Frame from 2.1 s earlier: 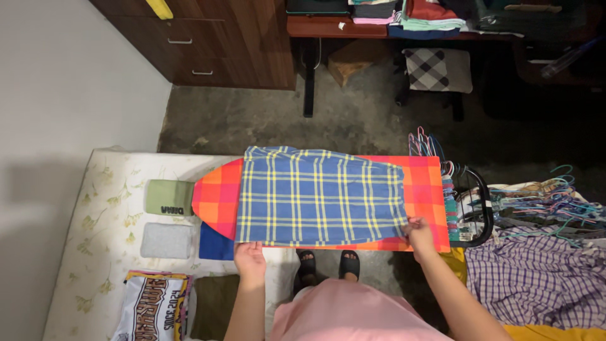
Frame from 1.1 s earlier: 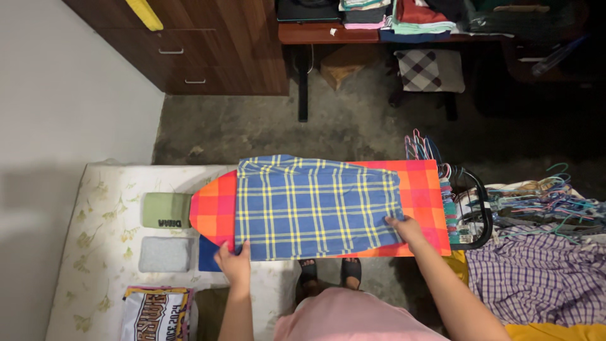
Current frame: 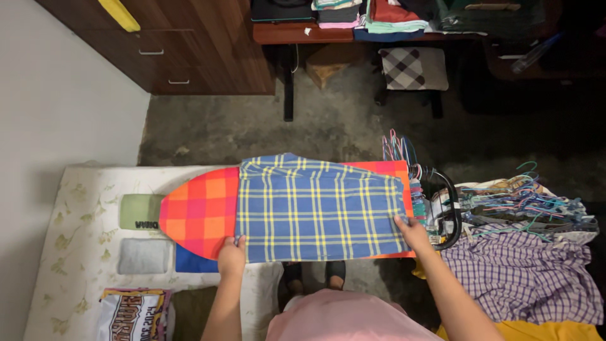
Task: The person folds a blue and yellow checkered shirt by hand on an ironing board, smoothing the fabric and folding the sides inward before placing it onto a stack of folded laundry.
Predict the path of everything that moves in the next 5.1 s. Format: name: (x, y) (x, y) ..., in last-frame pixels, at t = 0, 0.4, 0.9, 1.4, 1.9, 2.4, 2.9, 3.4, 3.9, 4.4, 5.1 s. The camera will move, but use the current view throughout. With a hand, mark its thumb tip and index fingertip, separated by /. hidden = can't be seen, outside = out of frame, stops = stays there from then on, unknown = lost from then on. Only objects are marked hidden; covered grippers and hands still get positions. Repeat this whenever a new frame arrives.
left hand: (243, 235)/(235, 241) (247, 237)/(236, 225) (245, 178)/(244, 167) (243, 175)/(247, 170) (249, 172)/(248, 163) (283, 170)/(278, 170) (275, 171)/(280, 167) (271, 197)/(275, 195) (265, 206)/(271, 203) (254, 206)/(261, 198) (245, 195)/(234, 196)
right hand: (394, 215)/(399, 218) (389, 218)/(401, 203) (321, 212)/(321, 191) (323, 211)/(323, 192) (323, 210)/(322, 191) (284, 205)/(282, 182) (283, 204)/(282, 180) (331, 201)/(334, 183) (353, 194)/(363, 174) (314, 189)/(306, 182) (278, 225)/(274, 202)

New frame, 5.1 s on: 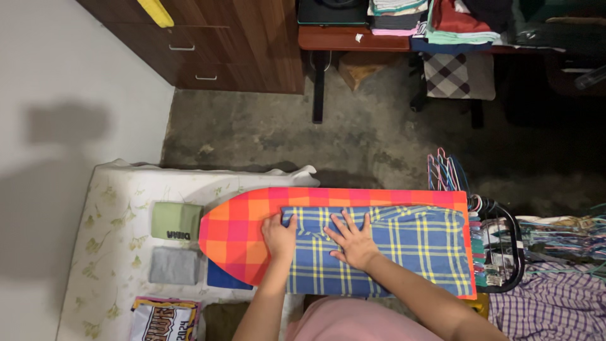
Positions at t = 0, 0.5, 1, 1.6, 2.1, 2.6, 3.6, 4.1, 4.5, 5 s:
blue and yellow checkered garment: (374, 248) (376, 252) (367, 248) (369, 246) (355, 251) (330, 247) (320, 264) (322, 259) (355, 242) (361, 240)
left hand: (294, 217)/(281, 218) (288, 227)/(283, 215) (365, 235)/(361, 210) (366, 234)/(380, 212) (354, 220)/(358, 206) (287, 205)/(301, 212) (282, 225)/(283, 223) (295, 246)/(271, 231) (340, 210)/(332, 189) (334, 252)/(325, 254)
right hand: (331, 255)/(326, 228) (336, 257)/(327, 235) (439, 236)/(449, 221) (449, 246)/(439, 246) (411, 262)/(413, 230) (301, 268)/(314, 228) (319, 222)/(321, 219) (320, 217)/(325, 204) (394, 235)/(404, 232) (397, 250)/(402, 248)

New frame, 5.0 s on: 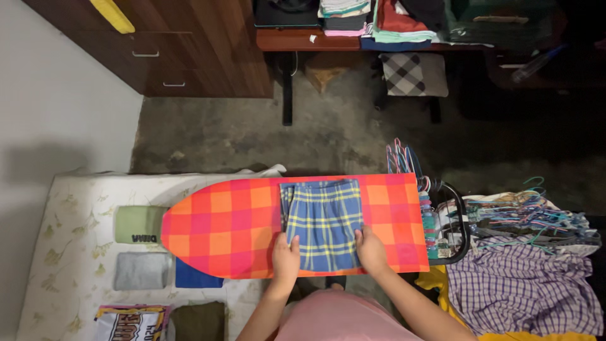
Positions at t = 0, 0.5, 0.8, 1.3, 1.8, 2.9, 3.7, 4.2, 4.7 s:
blue and yellow checkered garment: (322, 225) (325, 236) (325, 234) (324, 231) (329, 228) (328, 229) (304, 262) outside outside
left hand: (296, 238)/(288, 241) (302, 214)/(289, 196) (306, 209)/(301, 196) (307, 191)/(300, 189) (308, 178)/(299, 184) (295, 237)/(285, 234) (281, 289)/(271, 284) outside outside
right hand: (356, 232)/(362, 231) (348, 207)/(357, 190) (345, 203)/(351, 194) (339, 194)/(349, 192) (356, 177)/(363, 182) (364, 225)/(369, 231) (321, 234)/(318, 227) (273, 335)/(271, 327) outside

